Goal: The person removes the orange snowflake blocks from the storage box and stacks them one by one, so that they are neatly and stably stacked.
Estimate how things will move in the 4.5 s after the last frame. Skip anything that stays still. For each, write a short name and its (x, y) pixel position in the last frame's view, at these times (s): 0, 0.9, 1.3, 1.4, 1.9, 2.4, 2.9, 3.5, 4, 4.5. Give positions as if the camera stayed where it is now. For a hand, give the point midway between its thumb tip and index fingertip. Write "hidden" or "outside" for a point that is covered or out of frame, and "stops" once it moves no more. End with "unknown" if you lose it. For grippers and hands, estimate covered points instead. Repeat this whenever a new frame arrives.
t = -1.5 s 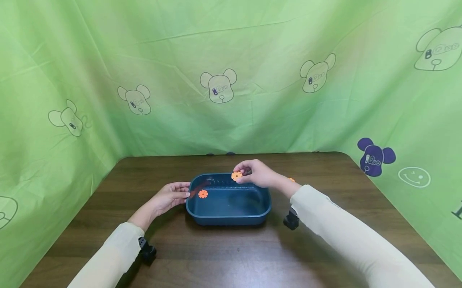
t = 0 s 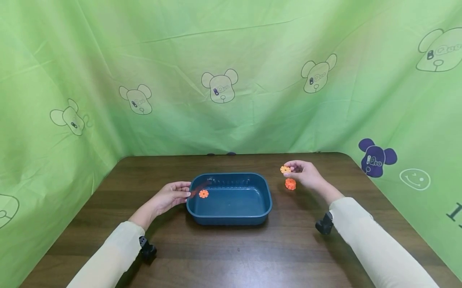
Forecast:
orange snowflake block: (285, 170) (290, 178) stops
right hand: (297, 170) (301, 178) (302, 180) (302, 180) (302, 181) (302, 181) (299, 172) (278, 165) (249, 168) (224, 178)

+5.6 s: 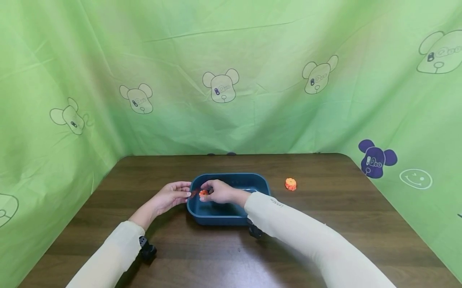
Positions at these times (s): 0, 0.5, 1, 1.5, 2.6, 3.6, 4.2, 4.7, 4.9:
orange snowflake block: (204, 193) (205, 197) (206, 199) (206, 201) (209, 198) (214, 194) (221, 188) (235, 176) (244, 173)
right hand: (213, 194) (214, 198) (216, 201) (215, 202) (219, 200) (225, 194) (233, 188) (247, 178) (256, 174)

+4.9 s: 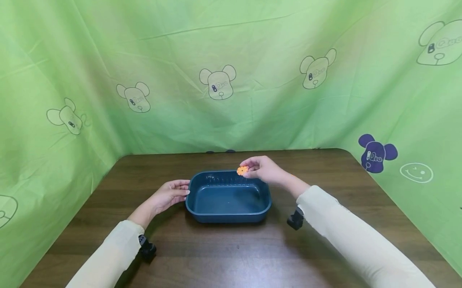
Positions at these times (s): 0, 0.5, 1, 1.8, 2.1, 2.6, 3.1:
orange snowflake block: (243, 170) (268, 164) (285, 166) (291, 174) (290, 175) (290, 177) hidden
right hand: (255, 171) (281, 165) (298, 168) (304, 175) stops

